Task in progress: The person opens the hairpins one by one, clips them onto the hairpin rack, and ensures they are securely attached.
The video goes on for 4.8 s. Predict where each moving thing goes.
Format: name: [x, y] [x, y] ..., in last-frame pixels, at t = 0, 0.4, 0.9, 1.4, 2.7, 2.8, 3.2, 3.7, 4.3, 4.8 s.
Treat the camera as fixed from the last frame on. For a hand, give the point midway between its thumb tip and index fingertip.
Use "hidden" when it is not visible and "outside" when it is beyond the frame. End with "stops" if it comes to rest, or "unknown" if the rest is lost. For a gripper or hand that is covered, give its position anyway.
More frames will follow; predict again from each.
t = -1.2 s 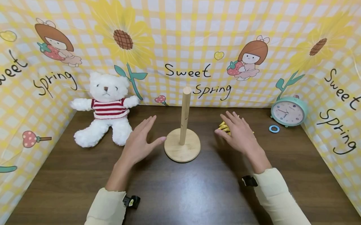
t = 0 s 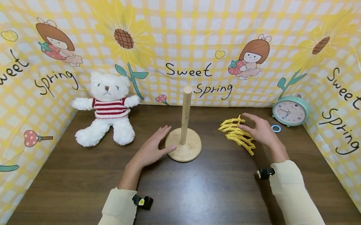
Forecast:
yellow hair clip: [231, 121] [231, 121] [231, 121] [232, 121] [236, 115] [235, 115] [231, 118] [222, 120] [209, 129] [207, 132]
right hand: [234, 119] [236, 119] [235, 118] [234, 117] [238, 116] [238, 116] [235, 118] [227, 122] [215, 131] [214, 134]

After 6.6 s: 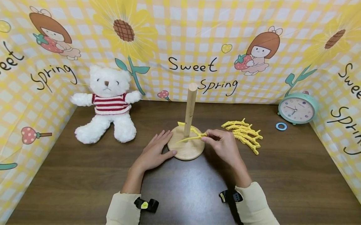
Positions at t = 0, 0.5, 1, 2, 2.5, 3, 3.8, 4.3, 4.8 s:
right hand: [196, 138] [195, 137] [195, 135] [221, 130] [235, 129] [247, 133] [248, 138] [247, 139] [250, 136]

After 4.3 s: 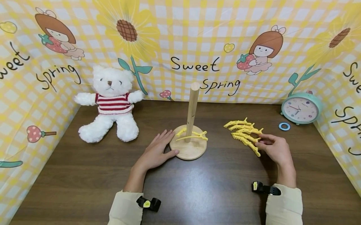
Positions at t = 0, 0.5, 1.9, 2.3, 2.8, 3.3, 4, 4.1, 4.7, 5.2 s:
yellow hair clip: [247, 136] [247, 134] [230, 120] [224, 120] [217, 121] [209, 122] [198, 125] [197, 125] [193, 126] [192, 128]
right hand: [250, 139] [252, 135] [235, 127] [229, 127] [222, 128] [215, 129] [202, 132] [201, 131] [197, 131] [196, 130]

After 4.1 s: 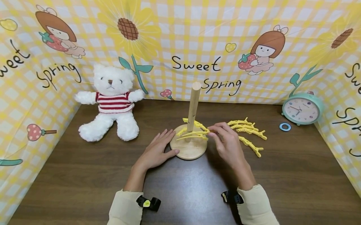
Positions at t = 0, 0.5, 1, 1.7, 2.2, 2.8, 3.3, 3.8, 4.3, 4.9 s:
yellow hair clip: [249, 143] [249, 143] [249, 143] [249, 143] [249, 143] [249, 143] [249, 143] [253, 142] [252, 141] [252, 135]
right hand: [202, 131] [197, 131] [197, 130] [199, 129] [211, 131] [233, 132] [248, 139] [251, 147] [251, 150] [252, 144]

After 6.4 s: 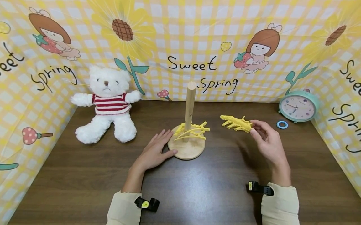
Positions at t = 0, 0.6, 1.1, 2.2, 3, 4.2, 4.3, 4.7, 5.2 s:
yellow hair clip: [236, 121] [230, 116] [224, 115] [201, 119] [192, 121] stops
right hand: [243, 126] [237, 122] [230, 122] [204, 127] [198, 126] [210, 120] [215, 119] [227, 117] [238, 118]

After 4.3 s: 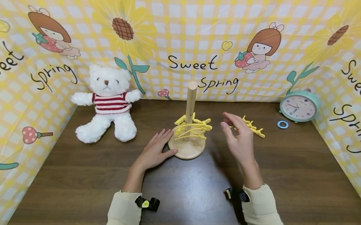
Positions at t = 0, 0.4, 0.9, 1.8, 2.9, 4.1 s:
yellow hair clip: [254, 131] [254, 131] [254, 131] [254, 131] [248, 129] [250, 112]
right hand: [216, 118] [228, 117] [238, 118] [254, 126] [252, 132] [255, 115]

